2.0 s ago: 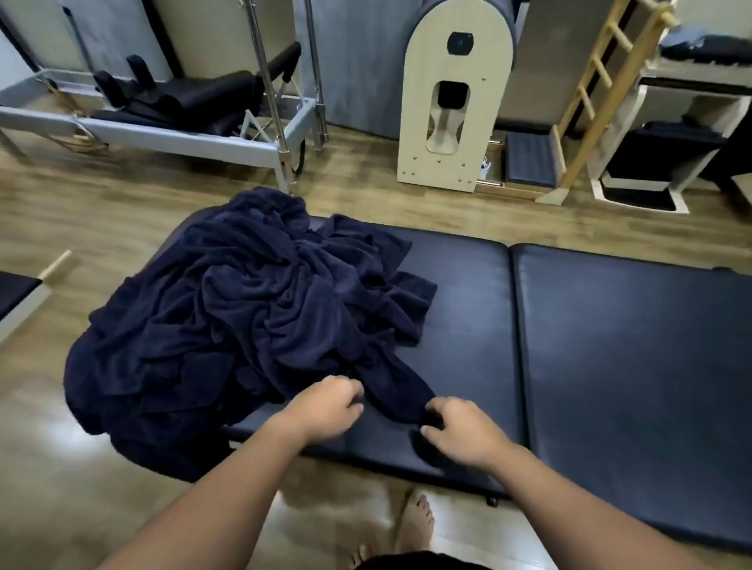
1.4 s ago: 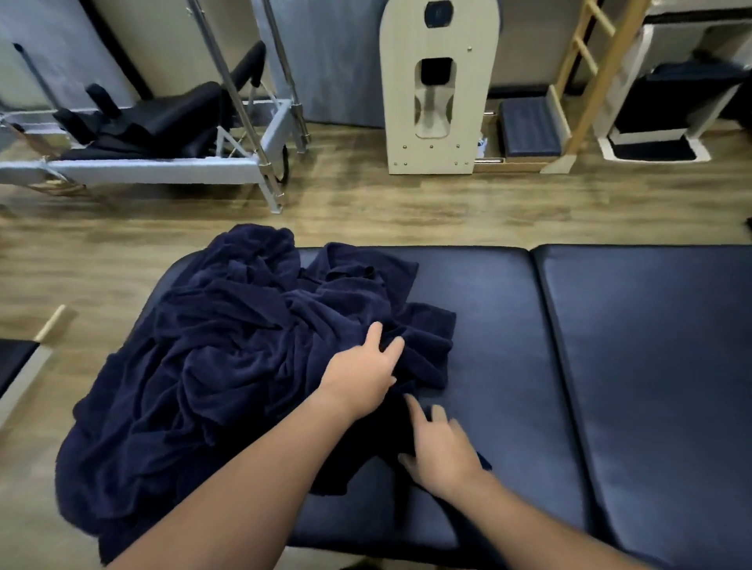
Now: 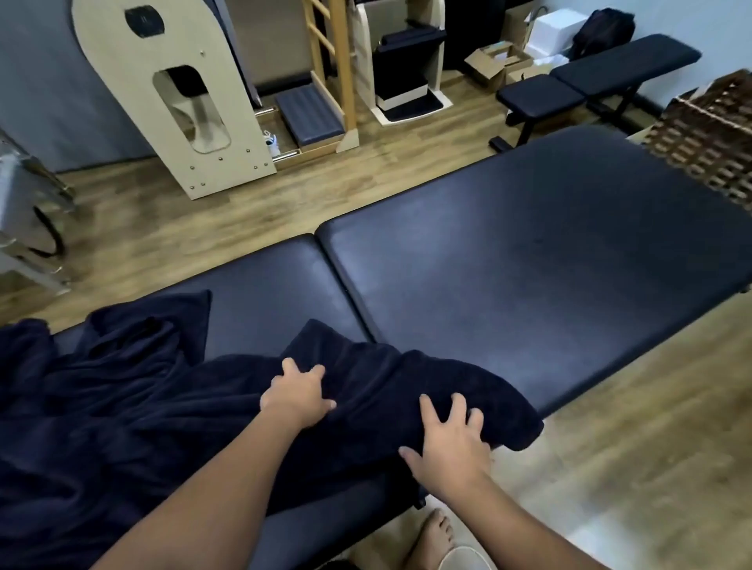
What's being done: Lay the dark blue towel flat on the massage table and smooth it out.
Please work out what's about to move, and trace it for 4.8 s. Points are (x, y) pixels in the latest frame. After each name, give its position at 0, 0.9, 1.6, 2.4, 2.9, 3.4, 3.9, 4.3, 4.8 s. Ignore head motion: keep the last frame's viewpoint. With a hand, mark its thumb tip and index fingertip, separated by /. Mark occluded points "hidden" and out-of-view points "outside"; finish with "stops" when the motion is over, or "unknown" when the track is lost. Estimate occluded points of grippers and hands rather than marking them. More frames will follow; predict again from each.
dark blue towel with white logo: (270, 429) (432, 362) (591, 292) (613, 227) (561, 223) (564, 221) (564, 197) (538, 214) (568, 248)
left hand: (334, 401)/(319, 375) (456, 267)/(457, 261) (583, 208)/(589, 199) (618, 210)/(602, 202) (573, 202)/(541, 187) (503, 186)/(497, 188) (516, 148)/(506, 132) (564, 211)/(540, 189) (611, 279)/(606, 278)
right hand: (398, 443)/(425, 392) (591, 377)/(575, 365) (710, 316)/(691, 303) (749, 232)/(745, 245) (633, 172)/(622, 166) (614, 154)/(606, 153) (598, 121)/(590, 104) (608, 191)/(600, 172) (655, 255)/(649, 239)

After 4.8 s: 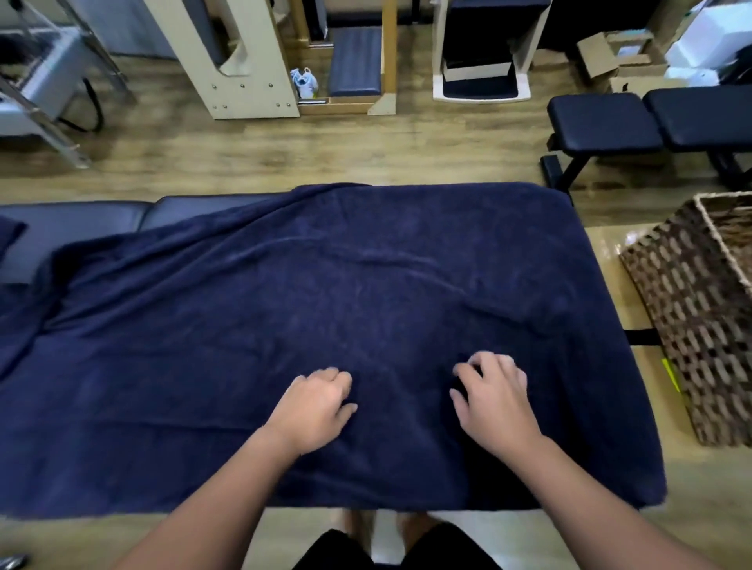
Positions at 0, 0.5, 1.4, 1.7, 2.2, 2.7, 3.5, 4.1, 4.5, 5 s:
dark blue towel with white logo: (294, 347) (241, 365) (279, 364) (278, 366) (258, 376) (221, 369) (188, 329) (174, 314) (153, 270) (183, 274)
left hand: (357, 403)/(339, 400) (262, 532)/(267, 509) (306, 496)/(322, 489) (298, 516)/(302, 509) (220, 511)/(225, 494) (67, 511)/(98, 484) (34, 362)/(37, 350) (48, 276)/(74, 266) (16, 185)/(19, 181) (55, 285)/(51, 253)
right hand: (458, 401)/(462, 378) (462, 539)/(449, 519) (579, 528)/(570, 518) (552, 558)/(554, 553) (329, 497)/(329, 471) (185, 546)/(189, 518) (142, 352)/(157, 342) (171, 238)/(170, 226) (160, 183)/(162, 171) (132, 252)/(160, 226)

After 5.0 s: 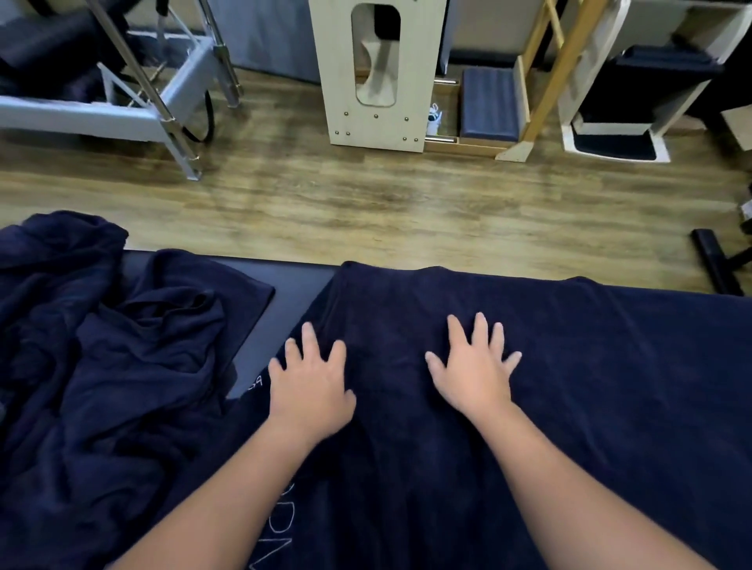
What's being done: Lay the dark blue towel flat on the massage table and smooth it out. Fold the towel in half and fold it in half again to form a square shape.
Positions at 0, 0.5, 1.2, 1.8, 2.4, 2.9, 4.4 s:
dark blue towel with white logo: (552, 411) (543, 451) (408, 545) (509, 530) (584, 557) (534, 523) outside
left hand: (350, 391)/(337, 343) (273, 427)/(269, 419) (196, 339)/(198, 312) (291, 347)/(299, 266) (354, 399)/(380, 389) (347, 406)/(376, 403) outside
right hand: (431, 352)/(454, 318) (364, 449)/(370, 415) outside/(104, 539) outside outside outside outside

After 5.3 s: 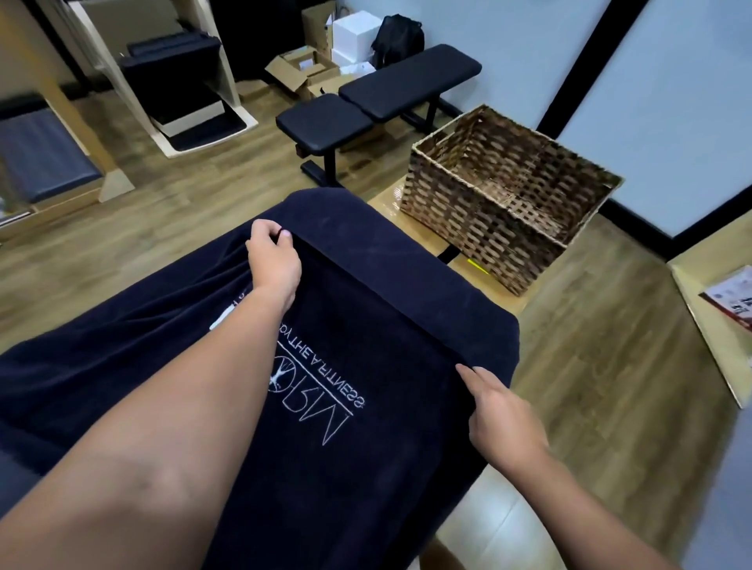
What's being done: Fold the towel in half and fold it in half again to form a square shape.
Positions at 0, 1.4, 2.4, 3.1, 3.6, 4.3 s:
dark blue towel with white logo: (300, 370) (337, 350) (322, 367) (317, 371) (315, 375) (307, 391)
left hand: (279, 234)/(285, 234) (295, 398)/(297, 369) outside (249, 543)/(238, 521) outside outside
right hand: (492, 411)/(460, 357) (423, 360)/(405, 334) (338, 523)/(268, 486) (337, 525)/(265, 488) (338, 524)/(267, 488) (340, 535)/(266, 493)

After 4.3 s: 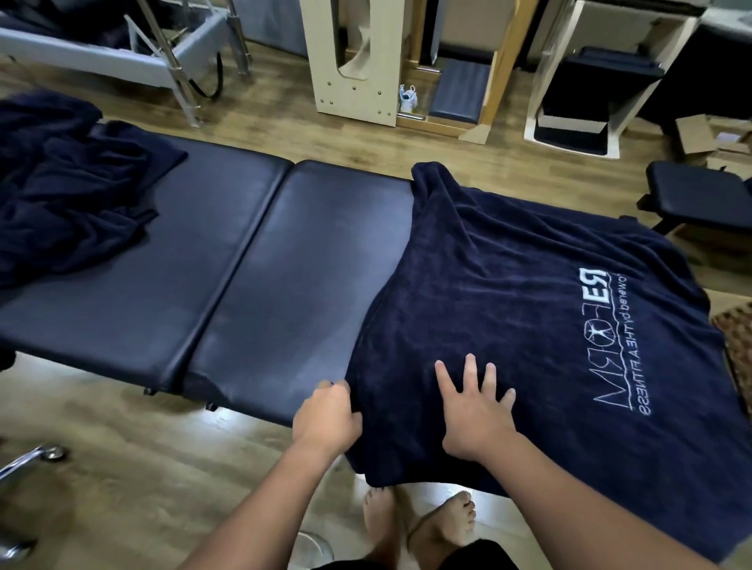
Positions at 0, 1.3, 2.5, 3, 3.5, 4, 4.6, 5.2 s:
dark blue towel with white logo: (535, 335) (525, 337) (524, 335) (539, 325) (529, 328) (539, 302) (550, 293) (533, 293)
left hand: (351, 408)/(346, 401) (333, 462)/(312, 469) (312, 485)/(325, 454) (356, 414)/(352, 406) (467, 340)/(465, 304) (523, 296)/(531, 249) (505, 192)/(499, 196) (444, 199)/(451, 190)
right hand: (457, 432)/(445, 360) (398, 446)/(375, 393) (394, 449)/(375, 396) (418, 427)/(411, 383) (540, 348)/(547, 318) (642, 250)/(644, 230) (668, 219)/(666, 210) (589, 234)/(590, 215)

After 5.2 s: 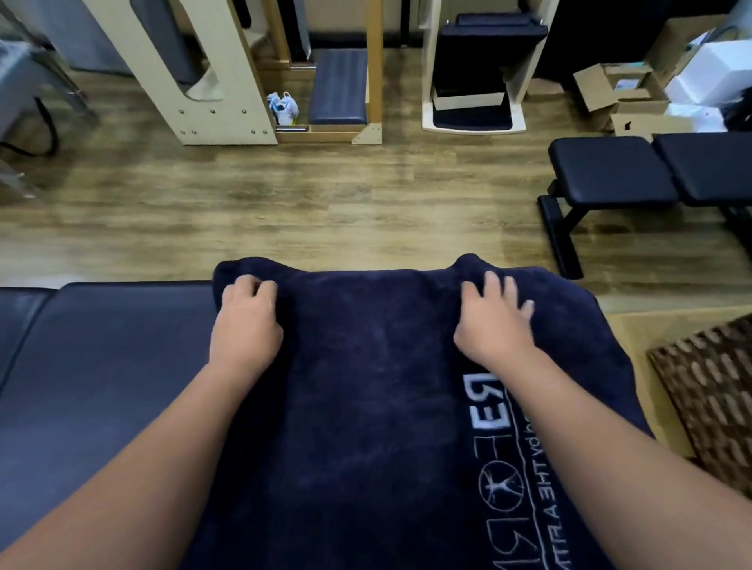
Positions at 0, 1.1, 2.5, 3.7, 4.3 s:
dark blue towel with white logo: (405, 435) (366, 437) (338, 483) (249, 546) (254, 529)
left hand: (256, 320)/(268, 299) (178, 313)/(156, 312) (107, 513)/(102, 523) outside outside
right hand: (469, 317)/(468, 282) (287, 396)/(268, 328) (208, 499)/(198, 438) (102, 532)/(89, 536) outside

